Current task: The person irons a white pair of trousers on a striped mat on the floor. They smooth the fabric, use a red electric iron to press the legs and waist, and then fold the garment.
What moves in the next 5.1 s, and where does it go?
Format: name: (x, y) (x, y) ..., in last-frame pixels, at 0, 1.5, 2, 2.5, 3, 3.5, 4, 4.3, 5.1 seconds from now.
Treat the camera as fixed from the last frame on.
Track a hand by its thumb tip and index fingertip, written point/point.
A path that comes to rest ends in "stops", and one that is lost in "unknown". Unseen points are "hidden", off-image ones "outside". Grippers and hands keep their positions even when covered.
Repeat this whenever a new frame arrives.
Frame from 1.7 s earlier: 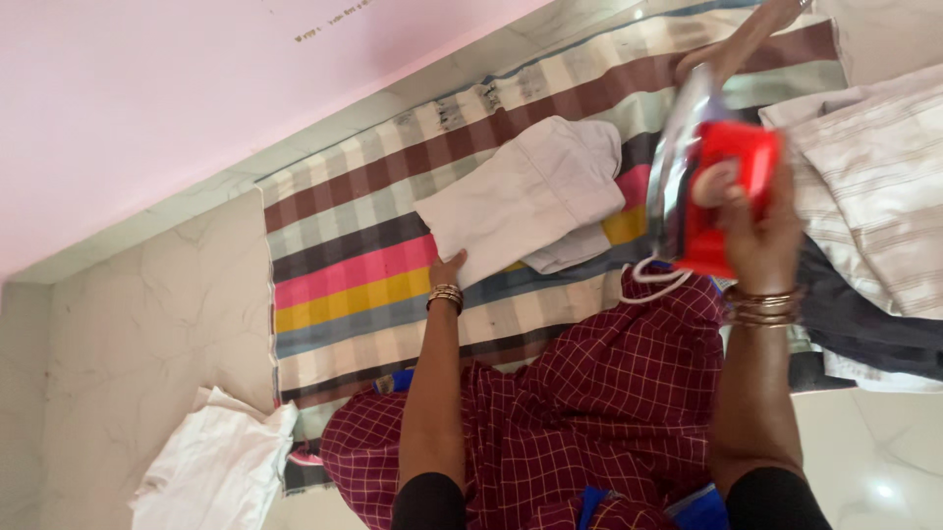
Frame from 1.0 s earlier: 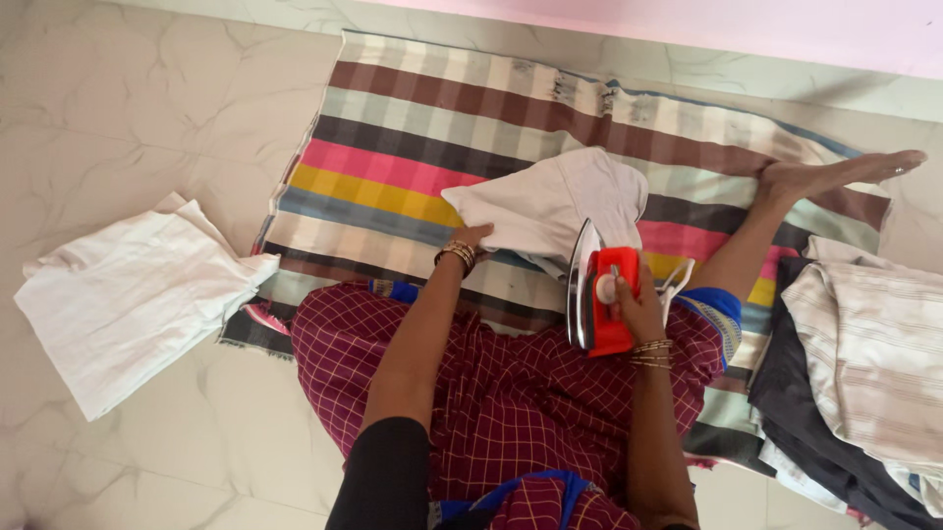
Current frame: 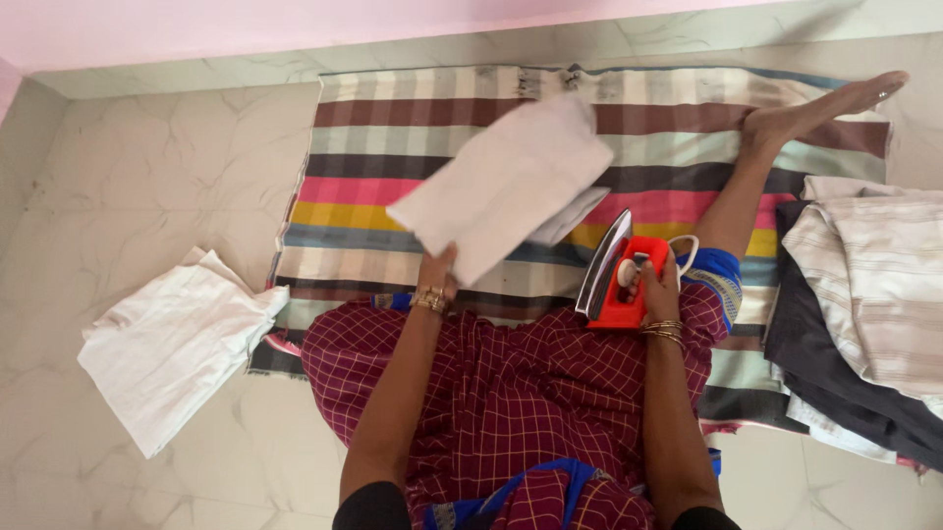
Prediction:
red electric iron: (620, 277) (496, 242) (496, 242) (496, 242) (476, 237) (474, 250) (445, 242) (478, 267) (520, 184)
folded off-white trousers: (504, 187) (499, 210) stops
left hand: (454, 242)/(444, 233) (434, 250)/(418, 234) (441, 242)/(427, 225) (448, 244)/(434, 228) (439, 254)/(422, 236) (462, 277)/(430, 244) (466, 286)/(421, 247) (471, 285)/(429, 245) (481, 240)/(466, 214)
right hand: (648, 264)/(659, 244) (616, 143)/(643, 122) (677, 76)/(692, 60) unknown

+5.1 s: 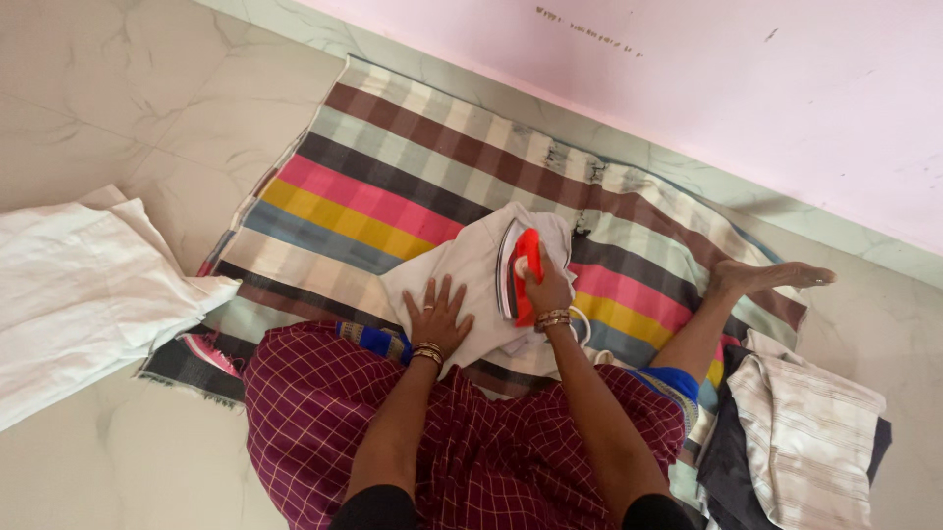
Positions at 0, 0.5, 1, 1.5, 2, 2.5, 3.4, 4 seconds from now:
red electric iron: (520, 272) (540, 259) (521, 297) (495, 276) (505, 286) (502, 286) (503, 293) (439, 307)
left hand: (469, 315)/(461, 283) (468, 318)/(460, 286) (468, 321)/(458, 288) (470, 321)/(461, 288) (434, 287)/(431, 275) (379, 263)/(373, 263) (439, 323)/(412, 283) (437, 330)/(393, 280)
right hand: (524, 268)/(541, 240) (547, 249)/(557, 222) (537, 296)/(546, 264) (508, 266)/(513, 234) (510, 285)/(515, 255) (511, 285)/(517, 253) (507, 290)/(512, 258) (444, 302)/(438, 268)

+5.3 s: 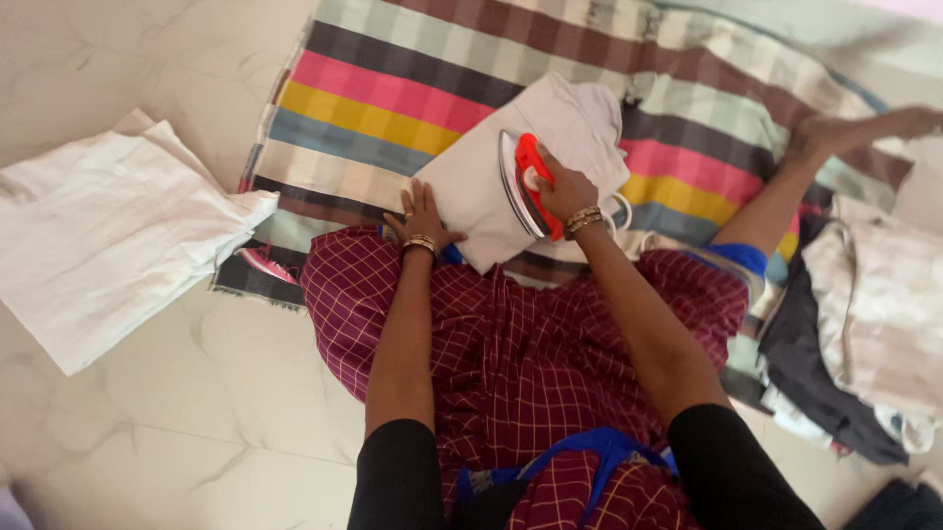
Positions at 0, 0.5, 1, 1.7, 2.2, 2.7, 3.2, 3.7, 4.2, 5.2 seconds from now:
red electric iron: (529, 184) (547, 194) (564, 198) (572, 175) (567, 143) (650, 200) (651, 201) (655, 194) (669, 200) (493, 223)
folded off-white trousers: (511, 165) (511, 165) (511, 165) (511, 165) (511, 165) (511, 165) (530, 149) outside (547, 148) (520, 154)
left hand: (466, 239)/(424, 182) (461, 241)/(424, 180) (480, 246)/(480, 200) (486, 220)/(479, 186) (492, 217)/(484, 184) (469, 213)/(457, 183) (464, 144)/(440, 142) outside (478, 247)/(494, 231) (472, 235)/(441, 186)
right hand: (535, 180)/(536, 144) (547, 200)/(558, 165) (549, 209)/(550, 172) (576, 169)/(586, 138) (574, 135)/(582, 101) (670, 203)/(699, 191) (685, 196)/(700, 186) (683, 194)/(698, 185) (696, 201)/(709, 192) (508, 231)/(498, 197)

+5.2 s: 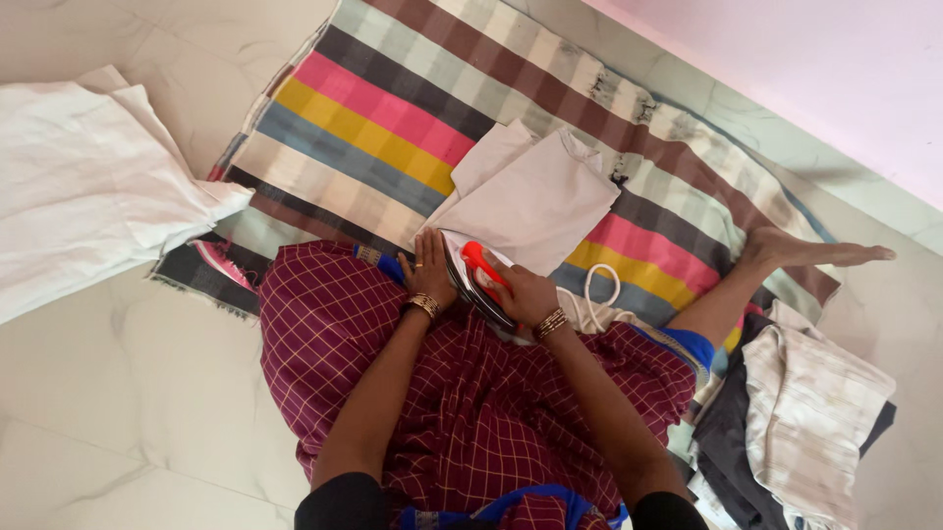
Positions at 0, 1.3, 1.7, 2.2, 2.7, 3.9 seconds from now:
red electric iron: (482, 277) (524, 229) (576, 222) (563, 193) (566, 194) (514, 294)
left hand: (457, 280)/(435, 229) (478, 256)/(472, 223) (477, 254)/(471, 223) (478, 256)/(472, 225) (474, 257)/(468, 225) (470, 284)/(459, 246)
right hand: (495, 286)/(490, 252) (531, 227)/(554, 194) (584, 219)/(610, 194) (567, 189)/(590, 159) (568, 190)/(590, 162) (523, 296)/(536, 259)

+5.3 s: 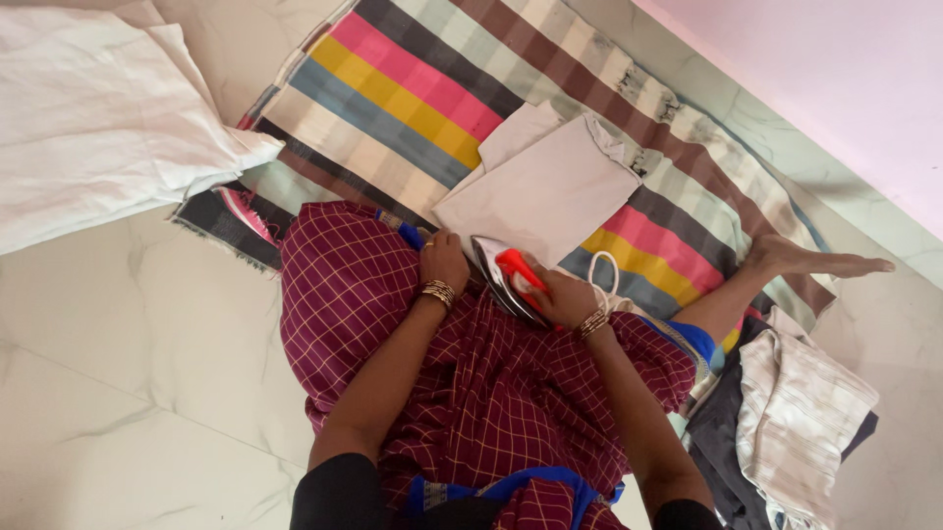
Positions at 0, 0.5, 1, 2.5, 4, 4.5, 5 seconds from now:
red electric iron: (513, 280) (539, 238) (544, 186) (574, 255) (609, 246) (595, 236) (584, 242)
left hand: (459, 249)/(458, 241) (499, 231)/(492, 200) (506, 231)/(499, 196) (500, 231)/(494, 198) (514, 294)/(528, 274) (514, 300)/(531, 290) (515, 300)/(527, 291)
right hand: (533, 290)/(529, 250) (551, 235)/(571, 199) (552, 181)/(572, 146) (578, 252)/(600, 226) (614, 238)/(648, 238) (598, 229)/(628, 214) (586, 237)/(614, 217)

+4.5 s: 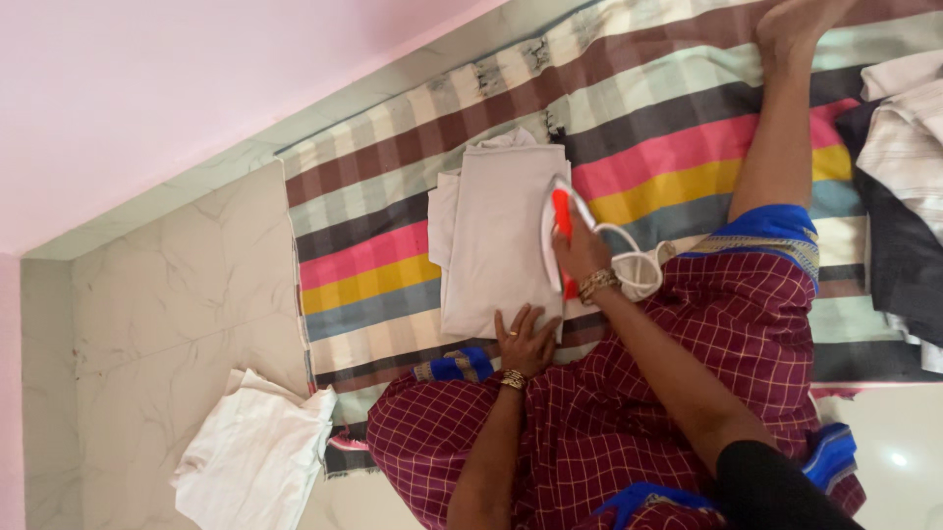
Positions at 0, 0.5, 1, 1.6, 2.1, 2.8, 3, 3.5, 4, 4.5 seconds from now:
red electric iron: (564, 236) (559, 248) (552, 235) (509, 248) (517, 193) (545, 206) (577, 177) (585, 265) (495, 314) (508, 318)
left hand: (552, 333)/(557, 316) (549, 335)/(552, 321) (553, 330)/(553, 315) (561, 333)/(558, 319) (558, 331)/(556, 319) (554, 336)/(551, 322) (556, 335)/(553, 324) (555, 336)/(555, 320) (563, 349)/(562, 342) (560, 343)/(560, 333)
right hand: (560, 229)/(576, 192) (556, 243)/(566, 205) (548, 222)/(552, 182) (505, 247)/(492, 208) (508, 186)/(505, 146) (545, 191)/(547, 151) (579, 155)/(594, 116) (581, 250)/(577, 212) (496, 304)/(471, 276) (515, 314)/(489, 287)

